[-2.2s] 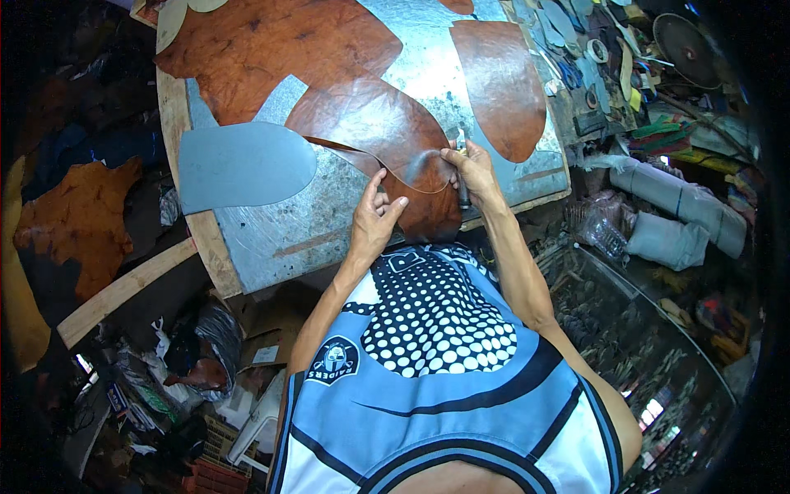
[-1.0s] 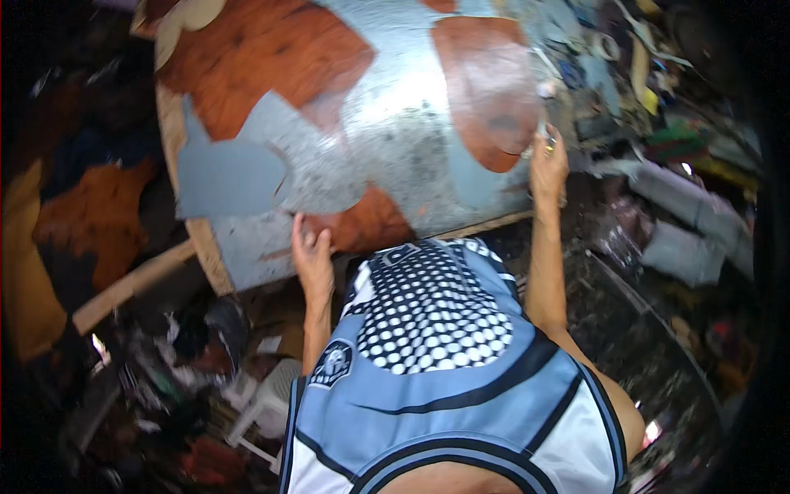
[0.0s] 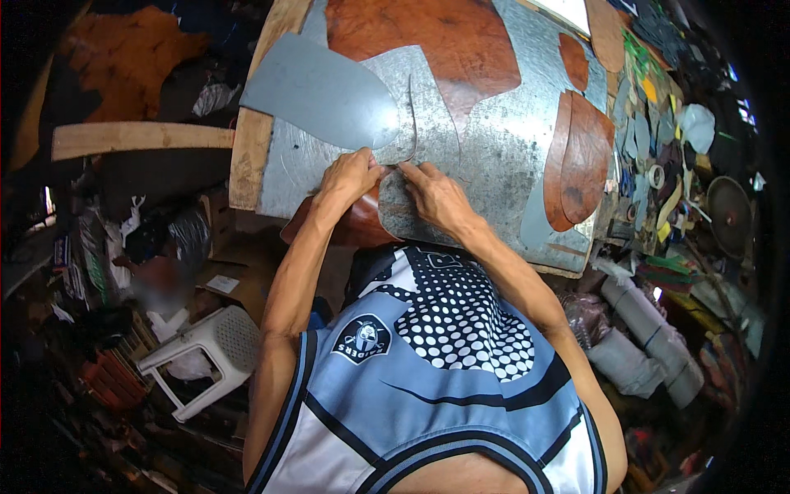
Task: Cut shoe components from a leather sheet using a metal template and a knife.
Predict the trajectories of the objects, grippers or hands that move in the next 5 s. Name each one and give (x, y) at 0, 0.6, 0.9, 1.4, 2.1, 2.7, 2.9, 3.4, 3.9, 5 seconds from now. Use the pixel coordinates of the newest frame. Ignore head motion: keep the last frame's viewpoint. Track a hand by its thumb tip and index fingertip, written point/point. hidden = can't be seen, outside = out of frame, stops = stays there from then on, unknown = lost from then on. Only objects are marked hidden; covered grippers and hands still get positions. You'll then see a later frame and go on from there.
metal-handled cutting knife: (400, 168) (412, 165) (429, 169) (523, 181) (634, 151) (510, 71) (513, 60) (527, 108) (559, 227) (486, 243)
brown leather offcut: (358, 222) (356, 207) (338, 191) (491, 154) (651, 111) stops
large brown leather sheet: (426, 31) (426, 31) (426, 31) (426, 31) (426, 31) (431, 10) (413, 5) (436, 35) (467, 126) (489, 132)
rounded metal template: (321, 94) (321, 94) (321, 94) (321, 94) (321, 94) (321, 94) (321, 94) (321, 94) (321, 116) (310, 98)
left hand: (380, 168)/(366, 167) (376, 174)/(359, 173) (362, 132)/(360, 130) (515, 72)/(508, 55) (699, 383)/(695, 371) (678, 421)/(624, 437) outside/(576, 466) (422, 125)/(411, 102) (300, 102)/(260, 82) (217, 43)/(222, 28)
right hand: (416, 189)/(406, 167) (416, 184)/(408, 158) (413, 183)/(407, 171) (512, 176)/(511, 177) (641, 132)/(638, 128) (494, 77)/(516, 67) (501, 72)/(518, 66) (517, 120)/(519, 119) (547, 235)/(550, 228) (470, 234)/(478, 212)

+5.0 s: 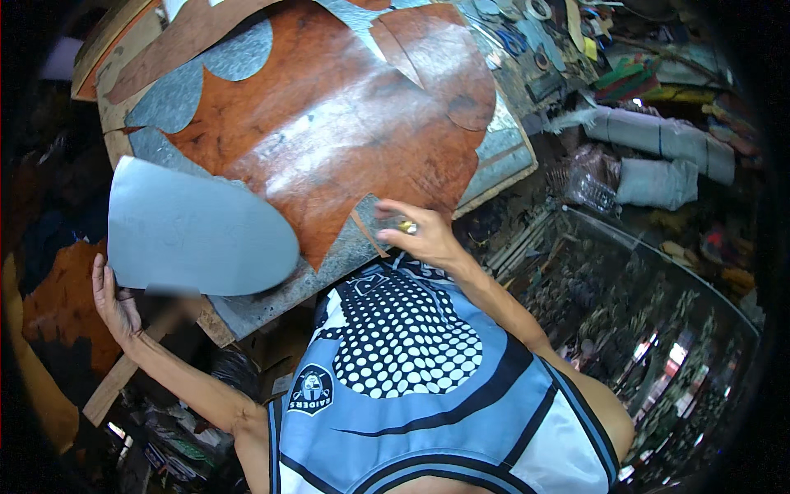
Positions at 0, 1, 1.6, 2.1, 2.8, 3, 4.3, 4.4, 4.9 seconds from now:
metal-handled cutting knife: (407, 227) (498, 207) (400, 192) (371, 173) (515, 178) (502, 168) (506, 211) (518, 190) (533, 158)
large brown leather sheet: (327, 136) (288, 137) (177, 176) (177, 176) (177, 176) (177, 176) (263, 156) (266, 152) (235, 156)
rounded metal template: (197, 232) (440, 99) (279, 274) (282, 179) (428, 123) (413, 118) (456, 118) (458, 124) (430, 92)
left hand: (110, 267)/(104, 251) (202, 160)/(181, 158) (226, 237)/(268, 223) (246, 211)/(238, 190) (302, 139)/(270, 118) (397, 204)/(378, 170) (362, 210)/(350, 185) (386, 225)/(377, 193) (428, 312)/(438, 302)
right hand: (383, 234)/(381, 205) (473, 203)/(473, 192) (384, 199)/(367, 193) (347, 177)/(344, 157) (493, 179)/(487, 159) (480, 168)/(474, 151) (504, 182)/(498, 158) (504, 187)/(500, 164) (502, 156)/(499, 132)

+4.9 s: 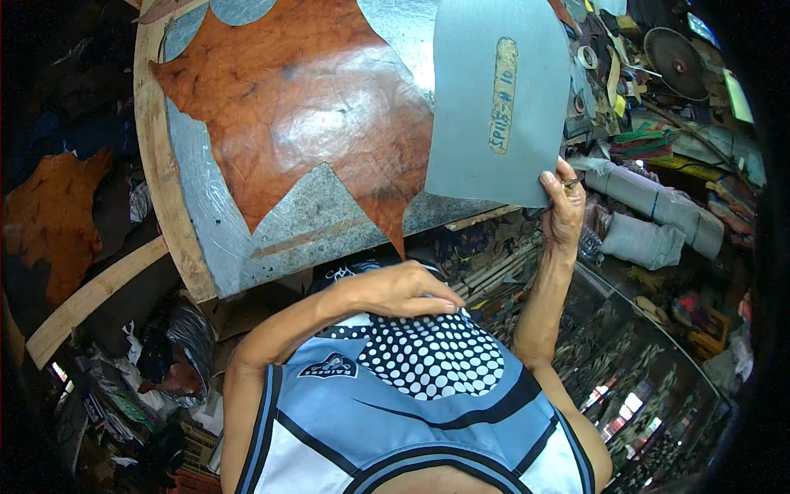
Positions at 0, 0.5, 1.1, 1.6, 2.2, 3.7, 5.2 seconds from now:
metal-handled cutting knife: (570, 184) (440, 142) (426, 136) (438, 134) (411, 88) (438, 190) (443, 185)
large brown leather sheet: (309, 105) (309, 105) (309, 105) (309, 105) (309, 105) (287, 164) (301, 152)
rounded metal template: (497, 99) (356, 102) (354, 103) (357, 97) (333, 61) (354, 120) (356, 127)
left hand: (450, 304)/(455, 297) (350, 193)/(334, 149) (334, 194)/(331, 162) (342, 190)/(338, 159) (316, 148)/(312, 117) (316, 87)/(305, 60) (311, 107)/(300, 71)
right hand: (546, 175)/(545, 154) (415, 121)/(416, 108) (417, 131)/(415, 110) (425, 135)/(425, 115) (404, 91)/(401, 74) (424, 190)/(427, 154) (433, 186)/(432, 158)

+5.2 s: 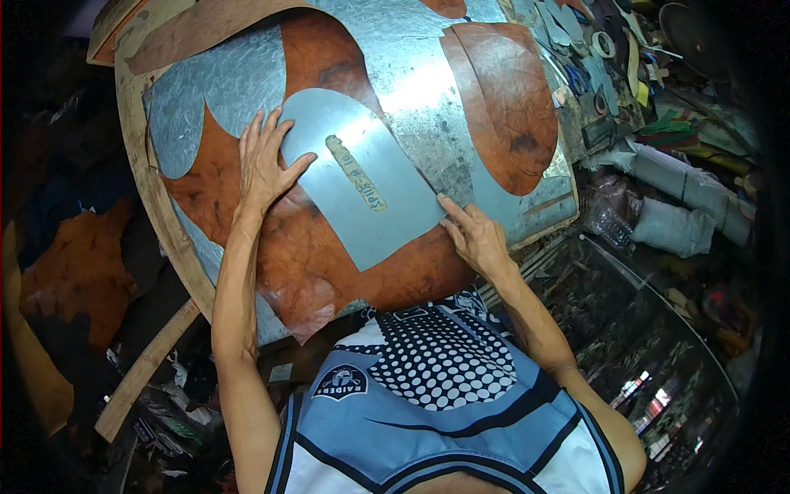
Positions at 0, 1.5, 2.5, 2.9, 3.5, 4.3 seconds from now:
metal-handled cutting knife: (457, 224) (347, 110) (337, 125) (344, 137) (360, 159) (391, 213)
rounded metal template: (358, 177) (359, 196) stops
left hand: (309, 157)/(289, 121) (423, 118)/(387, 100) (420, 138)/(418, 111) (416, 138)/(407, 107) (355, 129)/(365, 130) (353, 150)/(360, 129)
right hand: (446, 224)/(442, 196) (344, 121)/(351, 109) (335, 130)/(343, 122) (344, 141)/(348, 130) (361, 163)/(366, 154) (401, 219)/(398, 208)

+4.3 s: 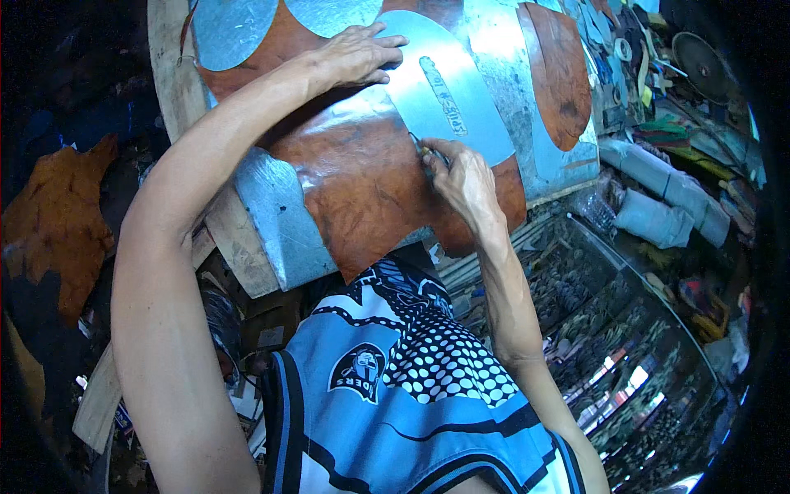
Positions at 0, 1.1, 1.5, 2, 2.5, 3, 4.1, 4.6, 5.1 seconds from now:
metal-handled cutting knife: (423, 149) (450, 214) (401, 204) (403, 203) (409, 198) (406, 195) (409, 196) (407, 198) (415, 191)
left hand: (381, 81)/(391, 61) (377, 75)/(385, 56) (372, 77)/(358, 50) (409, 107)/(378, 47) (419, 120)/(387, 60) (417, 124)/(387, 69) (405, 155)/(377, 100) (400, 158)/(374, 103) (400, 159)/(372, 96)
right hand: (435, 155)/(429, 146) (454, 219)/(449, 204) (413, 216)/(406, 200) (424, 208)/(407, 196) (438, 195)/(411, 187) (438, 193)/(411, 184) (440, 195)/(413, 185) (438, 199)/(411, 188) (445, 189)/(419, 182)

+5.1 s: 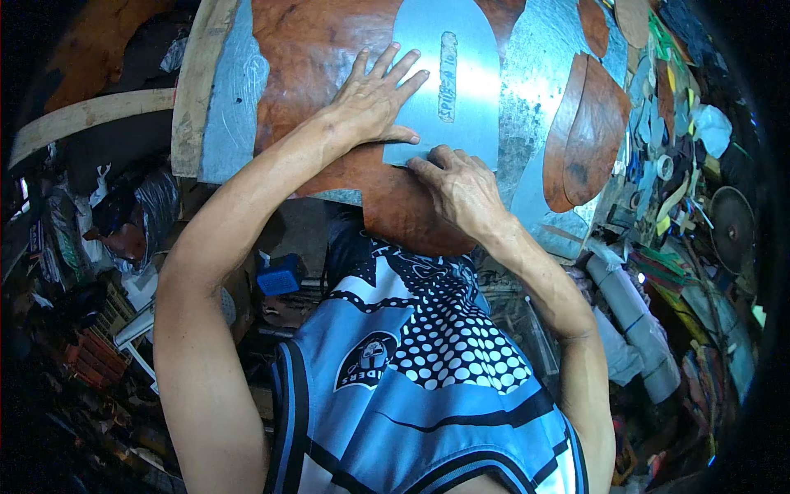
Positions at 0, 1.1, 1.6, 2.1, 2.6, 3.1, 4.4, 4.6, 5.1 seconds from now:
metal-handled cutting knife: (410, 168) (493, 176) (506, 171) (517, 59) outside outside (470, 2) (479, 10) (495, 95)
left hand: (413, 138)/(424, 72) (403, 141)/(416, 75) (401, 142)/(415, 74) (419, 119)/(434, 78) (416, 115)/(436, 63) (416, 114)/(438, 67) (414, 115)/(447, 59) stops
right hand: (436, 182)/(418, 162) (512, 182)/(497, 168) (524, 174)/(510, 164) (527, 76)/(520, 63) outside outside (477, 5)/outside (486, 15)/(480, 5) (500, 98)/(501, 92)

